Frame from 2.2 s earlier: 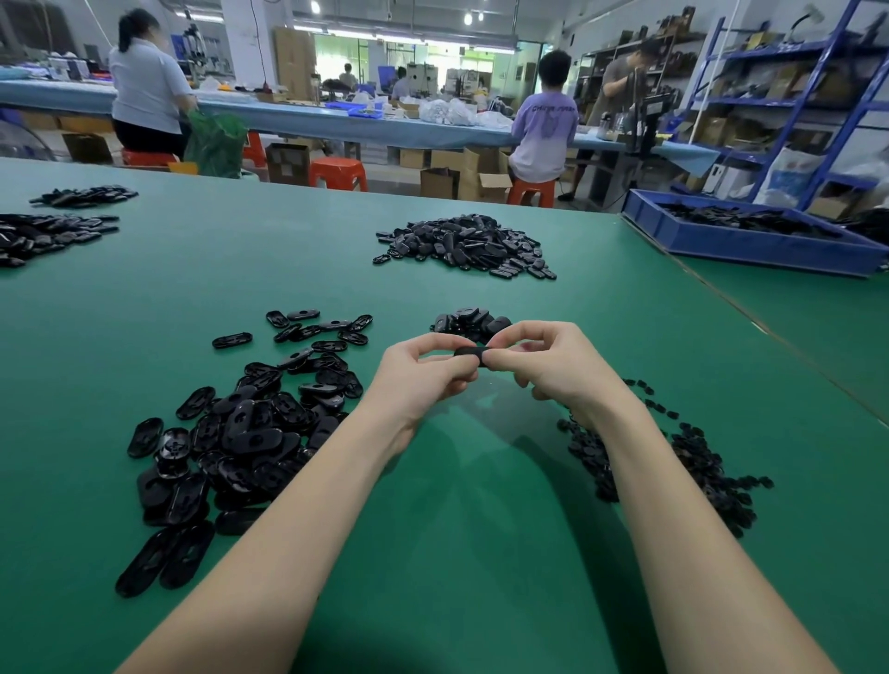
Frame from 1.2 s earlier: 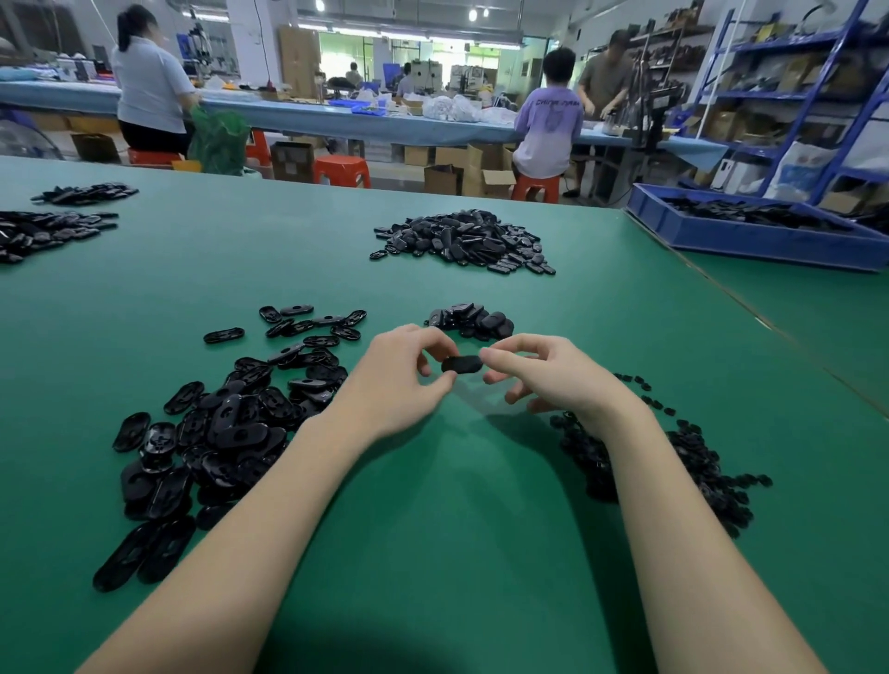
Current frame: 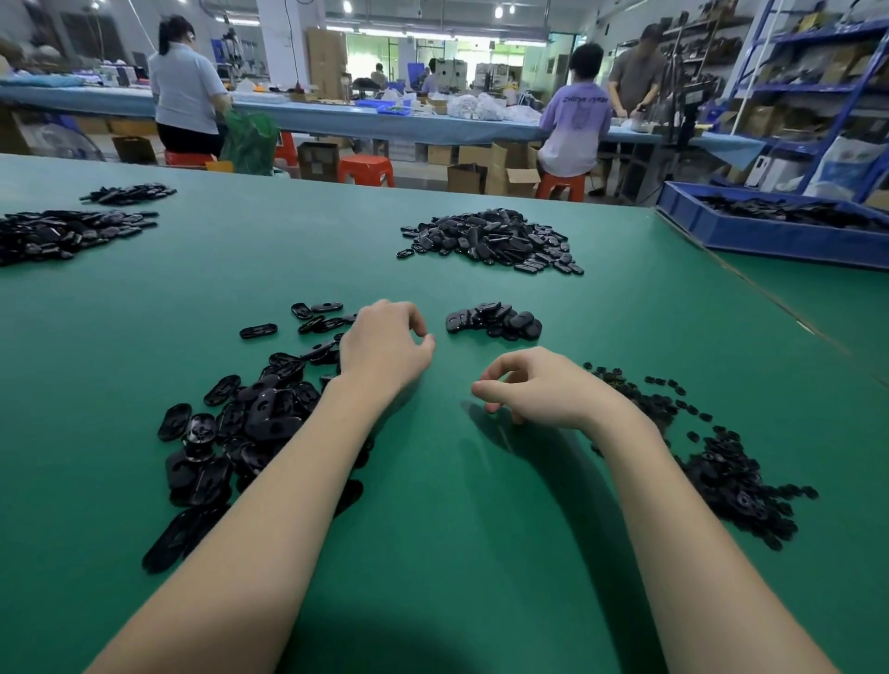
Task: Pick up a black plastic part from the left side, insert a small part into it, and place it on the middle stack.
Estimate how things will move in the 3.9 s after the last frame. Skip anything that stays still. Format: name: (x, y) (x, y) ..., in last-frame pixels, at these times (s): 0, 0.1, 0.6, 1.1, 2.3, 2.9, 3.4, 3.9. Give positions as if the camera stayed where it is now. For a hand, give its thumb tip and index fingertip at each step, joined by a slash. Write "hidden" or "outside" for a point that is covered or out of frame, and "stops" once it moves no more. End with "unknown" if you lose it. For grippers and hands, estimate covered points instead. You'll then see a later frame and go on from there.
black oval plastic part: (381, 336) (381, 337) (384, 341) (445, 338) (511, 361) (508, 352) (512, 351) (515, 356)
small black round insert: hidden hidden hidden hidden (571, 356) (518, 346) (518, 353) (518, 355)
left hand: (429, 330)/(423, 328) (402, 322)/(396, 311) (385, 339)/(384, 325) (455, 338)/(450, 331) (510, 381)/(508, 353) (507, 360)/(500, 339) (501, 343)/(509, 334) (506, 346)/(518, 341)
right hand: (475, 384)/(479, 393) (470, 385)/(472, 396) (450, 390)/(455, 400) (484, 364)/(481, 368) (578, 351)/(570, 354) (518, 355)/(521, 351) stops

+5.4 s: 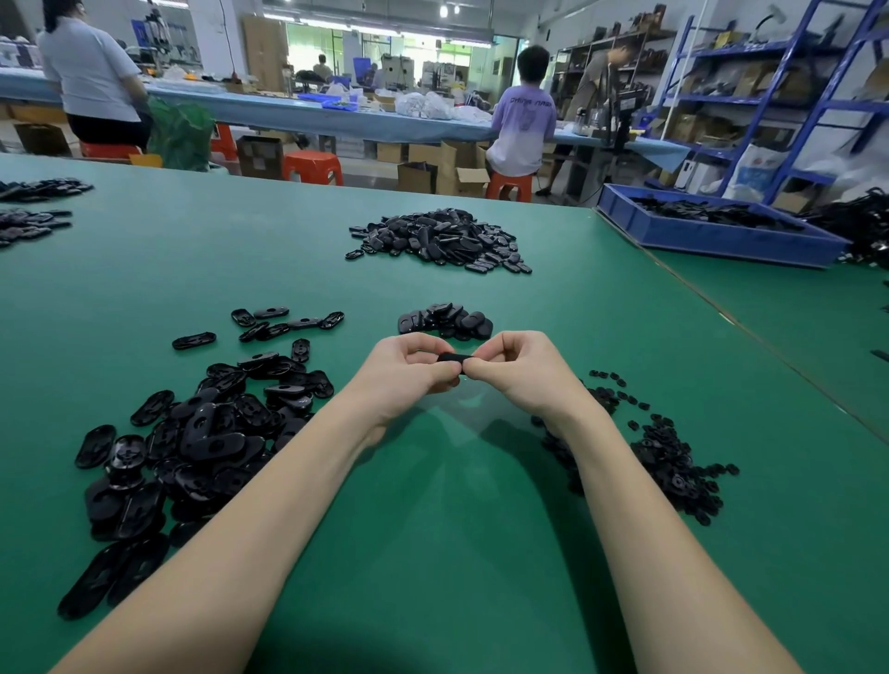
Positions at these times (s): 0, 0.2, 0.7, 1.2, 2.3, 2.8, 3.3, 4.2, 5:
black oval plastic part: (454, 359) (456, 360) (438, 345) (423, 317) (413, 328) (413, 328) hidden hidden hidden
black oval plastic part: (331, 320) (331, 320) (331, 320) (331, 320) (329, 319) (383, 301) (477, 341) (469, 364) (466, 364)
left hand: (457, 367)/(452, 356) (458, 368)/(454, 357) (426, 356)/(425, 344) (430, 315)/(414, 319) (337, 315)/(319, 311) (378, 304)/(383, 309) (463, 358)/(456, 340) (465, 375)/(471, 354) (459, 374)/(463, 358)
right hand: (463, 365)/(476, 365) (456, 365)/(477, 366) (463, 335)/(468, 344) (446, 349)/(449, 362) (428, 377)/(433, 381) (434, 364)/(436, 366) (479, 342)/(479, 339) (531, 392)/(533, 396) (524, 393)/(524, 392)

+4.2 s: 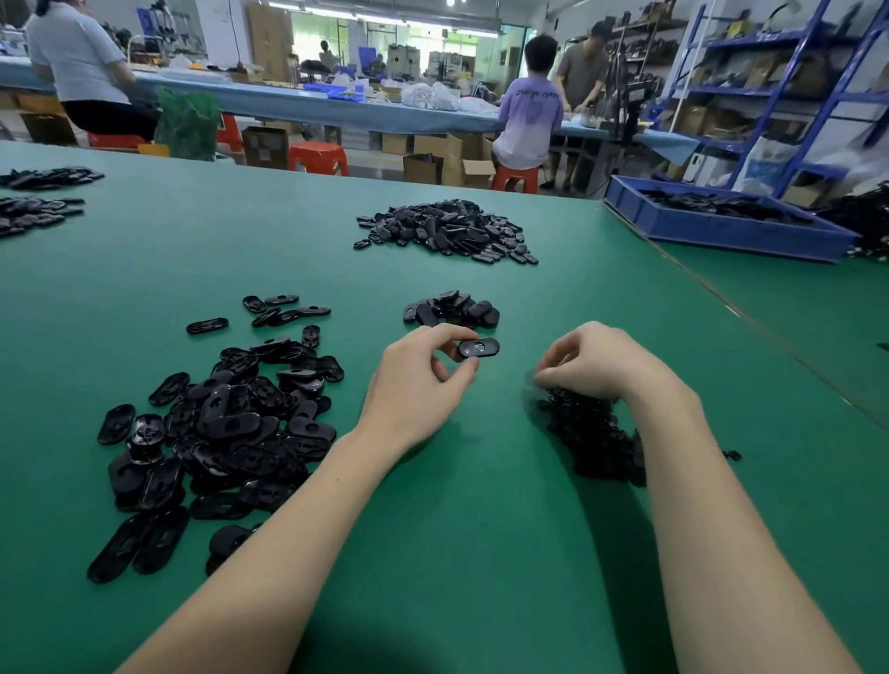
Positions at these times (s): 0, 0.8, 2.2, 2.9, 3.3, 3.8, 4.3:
small black round insert: hidden (529, 380) (497, 347) (486, 347) (477, 345) (476, 347) hidden
right hand: (537, 378)/(539, 382) (530, 379)/(530, 379) (498, 351)/(498, 344) (492, 350)/(492, 343) (480, 353)/(482, 347) (477, 352)/(483, 347) (471, 362)/(488, 358)

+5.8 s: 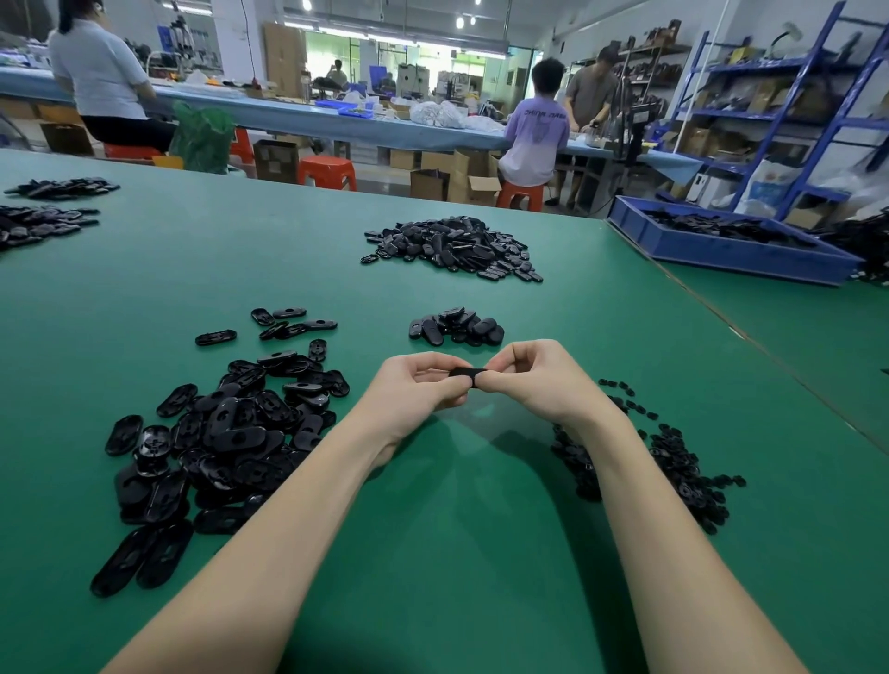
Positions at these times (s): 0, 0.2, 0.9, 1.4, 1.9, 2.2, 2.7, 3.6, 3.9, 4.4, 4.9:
black oval plastic part: (468, 374) (468, 374) (472, 371) (434, 322) hidden hidden hidden hidden hidden hidden hidden
black oval plastic part: (336, 382) (336, 382) (336, 382) (336, 382) (336, 382) hidden hidden hidden (456, 366) (475, 398) (479, 412)
left hand: (467, 385)/(468, 375) (467, 387)/(468, 376) (469, 385)/(464, 372) (441, 319)/(425, 324) (463, 351)/(443, 341) (452, 365)/(443, 364) (362, 386)/(355, 355) (423, 355)/(423, 339) (438, 366)/(452, 359) (457, 376)/(458, 371) (489, 413)/(498, 403)
right hand: (475, 378)/(488, 380) (474, 381)/(488, 381) (483, 360)/(487, 360) (484, 338)/(481, 347) (469, 354)/(466, 365) (460, 373)/(463, 380) (425, 388)/(428, 395) (444, 367)/(440, 350) (466, 383)/(463, 359) (484, 364)/(480, 356) (532, 379)/(521, 372)

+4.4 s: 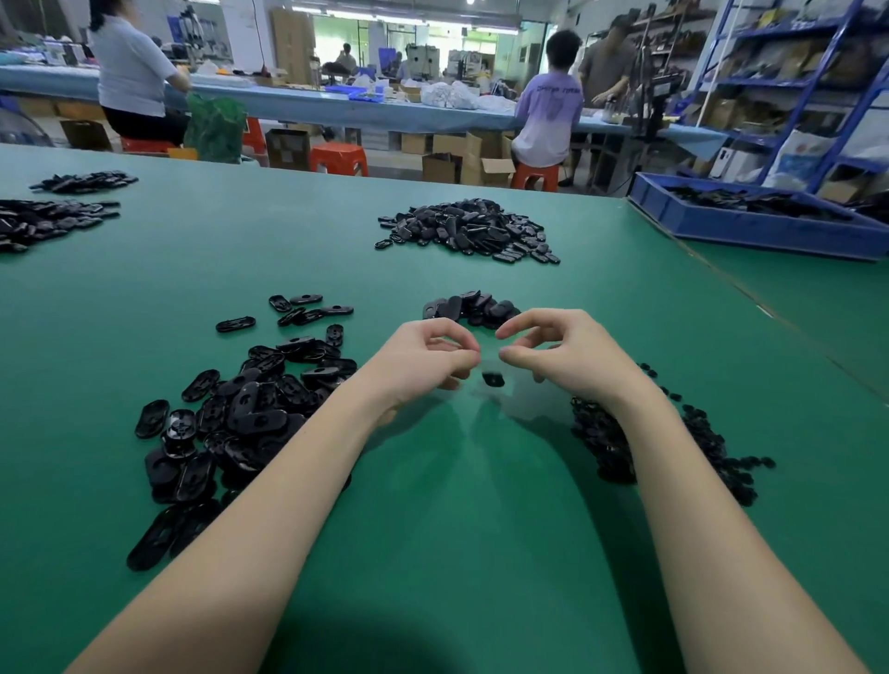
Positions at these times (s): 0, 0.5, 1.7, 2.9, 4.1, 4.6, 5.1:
black oval plastic part: (493, 379) (498, 394) (489, 344) (495, 340) (477, 343) stops
small black round insert: hidden (540, 368) (499, 342) (497, 340) hidden hidden hidden
left hand: (475, 358)/(476, 353) (507, 395)/(516, 385) (481, 344)/(479, 336) (483, 338)/(484, 327) (482, 355)/(472, 337) (481, 360)/(472, 344) (482, 357)/(473, 344)
right hand: (502, 346)/(498, 338) (551, 361)/(539, 354) (501, 341)/(505, 335) (494, 338)/(500, 341) (489, 347)/(493, 343) (486, 354)/(495, 354) (487, 354)/(498, 353)

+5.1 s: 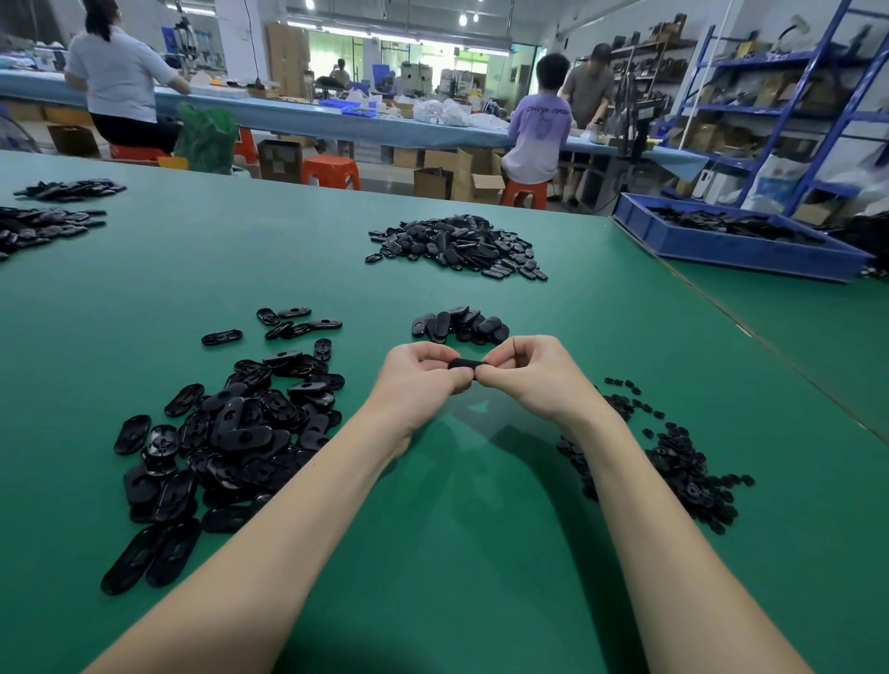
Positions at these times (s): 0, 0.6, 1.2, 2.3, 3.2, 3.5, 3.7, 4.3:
black oval plastic part: (467, 364) (477, 369) (483, 312) hidden hidden hidden hidden hidden
black oval plastic part: hidden hidden hidden hidden hidden (365, 360) (420, 350) (474, 376)
left hand: (469, 374)/(460, 361) (468, 383)/(472, 369) (483, 315)/(475, 307) (379, 332)/(384, 342) (345, 363)/(358, 369) (352, 340)/(372, 338) (401, 337)/(415, 331) (469, 390)/(475, 364)
right hand: (475, 371)/(486, 370) (487, 362)/(489, 359) (483, 377)/(484, 380) (435, 388)/(437, 393) (428, 394)/(432, 399) (422, 389)/(430, 391) (429, 363)/(434, 366) (486, 359)/(486, 367)

